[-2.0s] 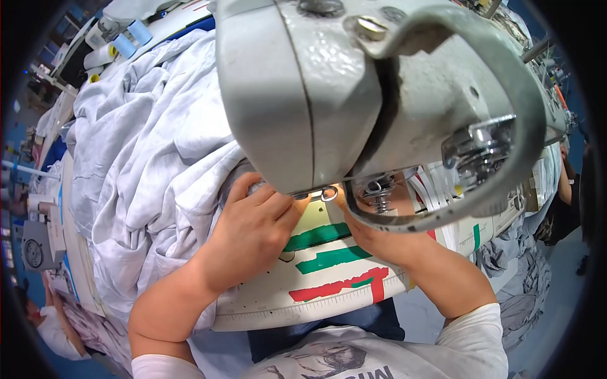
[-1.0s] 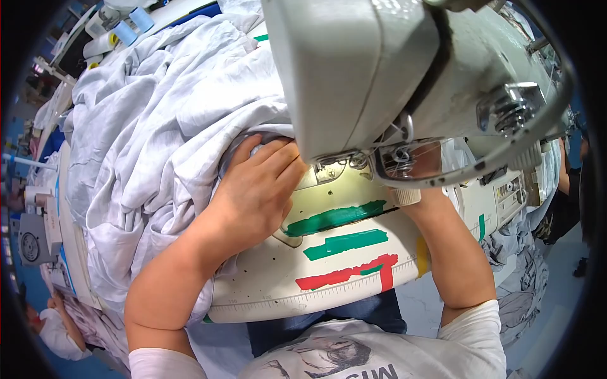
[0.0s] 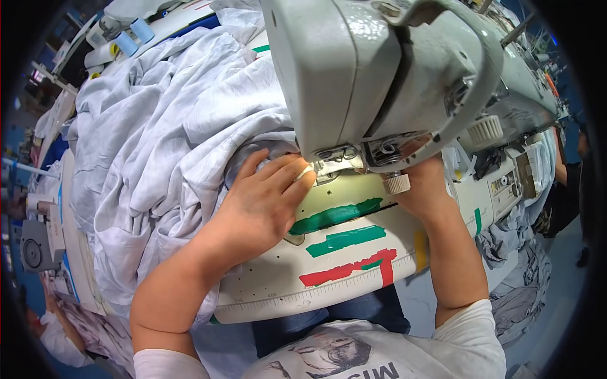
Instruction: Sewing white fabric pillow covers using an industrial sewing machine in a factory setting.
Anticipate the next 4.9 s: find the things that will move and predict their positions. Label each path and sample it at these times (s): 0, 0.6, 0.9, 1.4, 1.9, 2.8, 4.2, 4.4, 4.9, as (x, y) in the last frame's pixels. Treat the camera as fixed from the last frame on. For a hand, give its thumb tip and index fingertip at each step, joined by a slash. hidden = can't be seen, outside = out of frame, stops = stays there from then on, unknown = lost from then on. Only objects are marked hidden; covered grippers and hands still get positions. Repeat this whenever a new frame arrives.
white and pale blue fabric pillow cover: (171, 137) (147, 148) (148, 134) (181, 227) (145, 286) outside (211, 344) (211, 344) (217, 332)
left hand: (290, 206)/(308, 178) (261, 184)/(286, 144) (135, 142)/(102, 115) (145, 347)/(128, 334) (255, 334)/(236, 326) outside (271, 358)/(275, 358) (205, 324)/(200, 320) (174, 300)/(171, 298)
right hand: (383, 158)/(394, 161) (400, 173)/(399, 164) (410, 263)/(410, 259) (204, 227)/(206, 173) (309, 368)/(296, 367) (242, 258)/(235, 244) (300, 267)/(285, 247) (298, 268)/(282, 250) (303, 273)/(286, 248)

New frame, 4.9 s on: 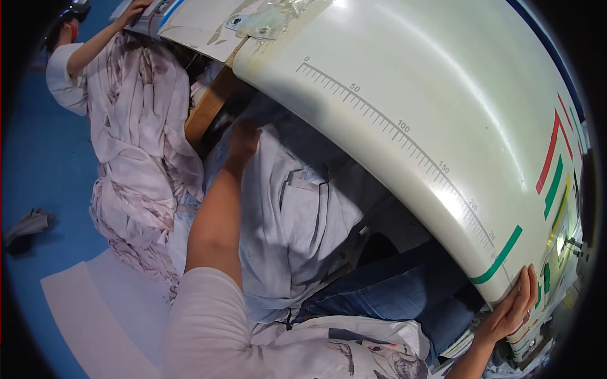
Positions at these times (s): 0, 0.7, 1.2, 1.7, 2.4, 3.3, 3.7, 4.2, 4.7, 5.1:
white and pale blue fabric pillow cover: (285, 213) (285, 212) (285, 213) (262, 266) outside (276, 321) (275, 302) (273, 291) (300, 284) (346, 308)
left hand: (260, 135)/(258, 129) (258, 154)/(254, 145) (256, 142)/(254, 137) (232, 200)/(228, 198) (257, 306)/(250, 303) (307, 323)/(314, 312) (289, 313)/(288, 304) (299, 318)/(292, 313) (353, 343)/(355, 335) (427, 333)/(434, 329)
right hand: (519, 292)/(527, 267) (518, 288)/(524, 265) (513, 288)/(519, 268) (442, 324)/(446, 320) (296, 318)/(304, 301) (437, 360)/(437, 350) (464, 347)/(468, 334) (467, 350)/(470, 338) (459, 350)/(460, 340) (446, 333)/(445, 329)

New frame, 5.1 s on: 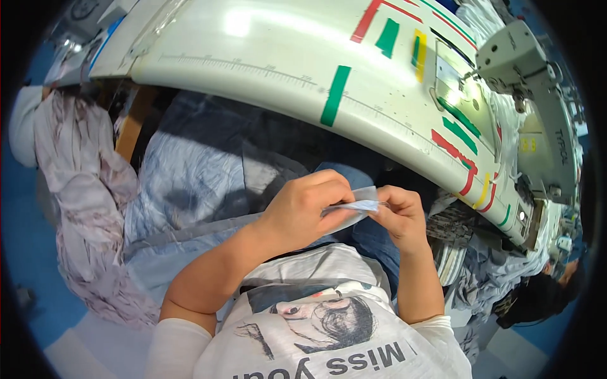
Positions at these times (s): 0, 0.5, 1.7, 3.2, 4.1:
white and pale blue fabric pillow cover: (213, 180) (214, 186) (188, 212) (549, 194) (399, 178)
left hand: (342, 213)/(345, 203) (326, 191)/(326, 186) (202, 246)/(199, 242) unknown
right hand: (370, 209)/(367, 207) (339, 199)/(341, 163) (390, 167)/(387, 163) (550, 307)/(552, 299) (469, 197)/(467, 198)

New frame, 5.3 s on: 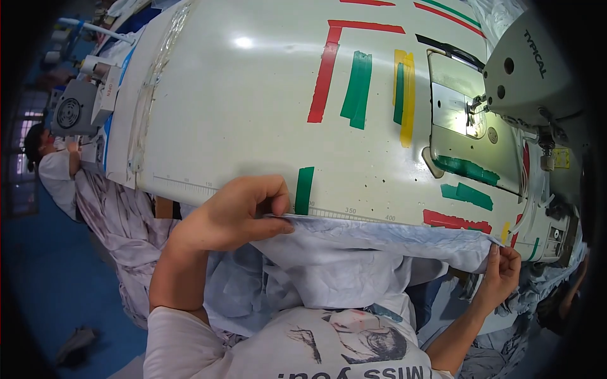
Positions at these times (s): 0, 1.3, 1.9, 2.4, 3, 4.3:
white and pale blue fabric pillow cover: (332, 261) (369, 251) (496, 234) (452, 223) (447, 211) (444, 208)
left hand: (283, 234)/(273, 215) (277, 192)/(272, 196) (408, 132)/(412, 131) (447, 167)/(454, 159) (453, 135)/(451, 126) (436, 112)/(442, 105)
right hand: (497, 247)/(500, 249) (482, 245)/(495, 242) unknown

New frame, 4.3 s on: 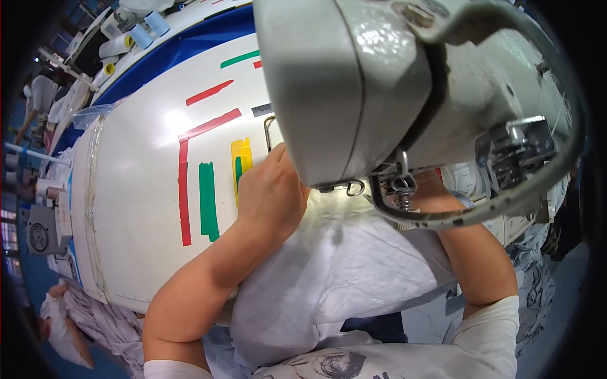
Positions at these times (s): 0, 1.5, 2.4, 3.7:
white and pale blue fabric pillow cover: (337, 270) (344, 269) (341, 273) (165, 175)
left hand: (297, 179)/(299, 170) (332, 243)/(334, 195) (330, 227)/(335, 177) unknown
right hand: (365, 166)/(359, 150) (386, 161)/(390, 159) (402, 188)/(408, 178) (351, 342)/(345, 337)

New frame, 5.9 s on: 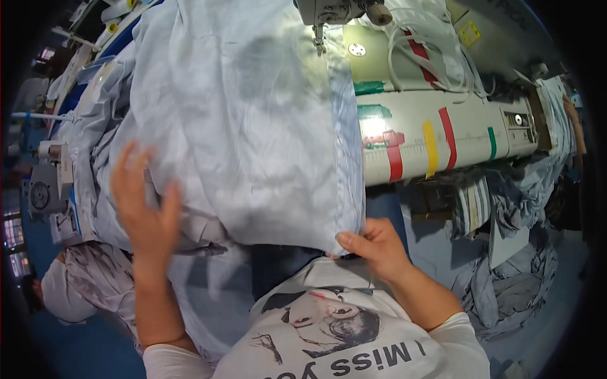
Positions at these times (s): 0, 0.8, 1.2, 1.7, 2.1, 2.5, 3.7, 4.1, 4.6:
white and pale blue fabric pillow cover: (232, 142) (230, 160) (233, 159) (226, 154) (230, 153) (224, 155) (234, 94) (231, 57) (207, 64)
left hand: (176, 193)/(159, 155) (328, 245)/(337, 238) (342, 252)/(348, 248) (345, 253)/(351, 249) (345, 256)/(350, 250) (345, 263)/(351, 253) (300, 17)/(308, 12) outside (289, 26)/(289, 7)
right hand: (338, 238)/(332, 243) (355, 238)/(349, 242) (357, 247)/(351, 249) (354, 249)/(350, 252) (361, 259)/(359, 260) (359, 237)/(351, 223) (376, 227)/(359, 214) (356, 163)/(341, 148) (354, 117)/(338, 99)

